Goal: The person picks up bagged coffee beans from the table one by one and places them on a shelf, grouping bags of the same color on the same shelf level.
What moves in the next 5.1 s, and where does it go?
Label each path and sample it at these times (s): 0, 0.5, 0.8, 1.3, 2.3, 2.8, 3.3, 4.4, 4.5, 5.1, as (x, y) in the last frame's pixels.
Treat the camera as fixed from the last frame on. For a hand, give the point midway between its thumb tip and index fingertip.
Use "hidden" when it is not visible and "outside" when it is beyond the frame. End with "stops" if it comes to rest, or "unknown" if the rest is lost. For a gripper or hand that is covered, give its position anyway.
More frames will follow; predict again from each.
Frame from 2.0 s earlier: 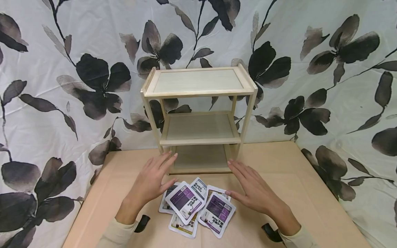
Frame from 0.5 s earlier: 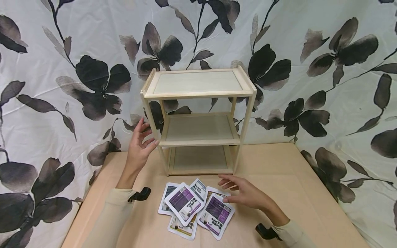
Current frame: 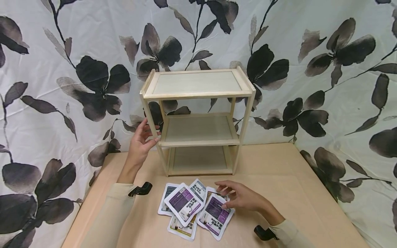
purple and white coffee bag: (216, 216) (215, 215) (216, 215) (212, 210) (212, 211) (214, 214) (213, 215) (214, 186) (215, 181) (219, 166)
right hand: (223, 195) (221, 201) (219, 203) (220, 200) (219, 207) (221, 205) (220, 208) (223, 181) (225, 176) (231, 160)

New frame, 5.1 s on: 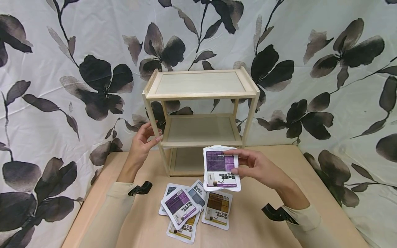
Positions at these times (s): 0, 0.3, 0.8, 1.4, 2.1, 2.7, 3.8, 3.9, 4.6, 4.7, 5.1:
purple and white coffee bag: (221, 169) (222, 161) (225, 146) (231, 122) (235, 92) (235, 79) (225, 75) (225, 75) (223, 79) stops
right hand: (234, 162) (236, 155) (241, 140) (247, 116) (254, 87) (252, 74) (239, 68) (239, 68) (244, 66) (246, 67) (246, 81)

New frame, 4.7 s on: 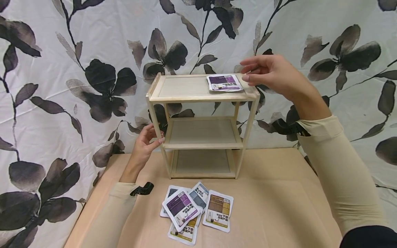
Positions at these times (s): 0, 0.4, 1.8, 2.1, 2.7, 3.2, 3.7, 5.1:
right hand: (246, 71) (246, 84) (215, 137) (212, 147) (204, 161) (201, 169) (200, 176) (190, 198)

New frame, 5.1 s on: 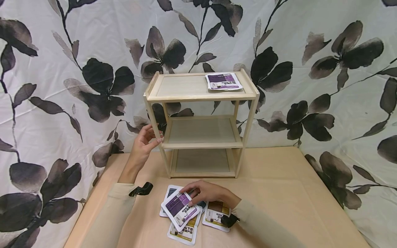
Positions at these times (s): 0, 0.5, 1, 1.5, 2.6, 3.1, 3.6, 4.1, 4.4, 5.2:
purple and white coffee bag: (181, 208) (179, 209) (176, 211) (178, 208) (189, 204) (190, 199) (190, 193) (191, 185) (192, 180) (195, 169)
right hand: (188, 200) (188, 204) (185, 206) (186, 201) (196, 199) (198, 193) (200, 186) (201, 178) (203, 173) (207, 161)

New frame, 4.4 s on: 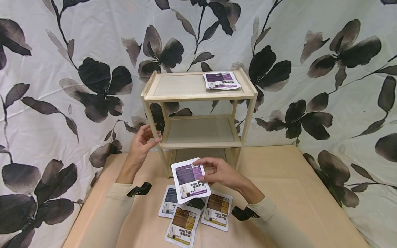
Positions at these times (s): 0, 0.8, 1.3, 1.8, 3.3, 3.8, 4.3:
purple and white coffee bag: (190, 180) (193, 169) (195, 162) (196, 155) (197, 122) (196, 111) (193, 99)
right hand: (201, 173) (206, 161) (209, 154) (210, 146) (213, 112) (211, 101) (208, 90)

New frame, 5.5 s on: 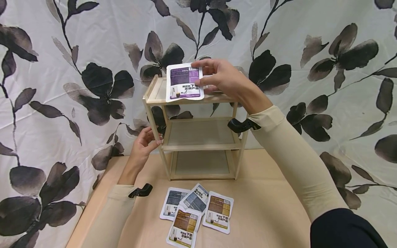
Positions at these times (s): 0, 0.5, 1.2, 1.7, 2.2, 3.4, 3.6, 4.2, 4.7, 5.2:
right hand: (198, 74) (196, 73) (198, 75) (198, 75) (197, 91) (187, 152) (188, 158) (188, 177) (189, 189) (191, 198)

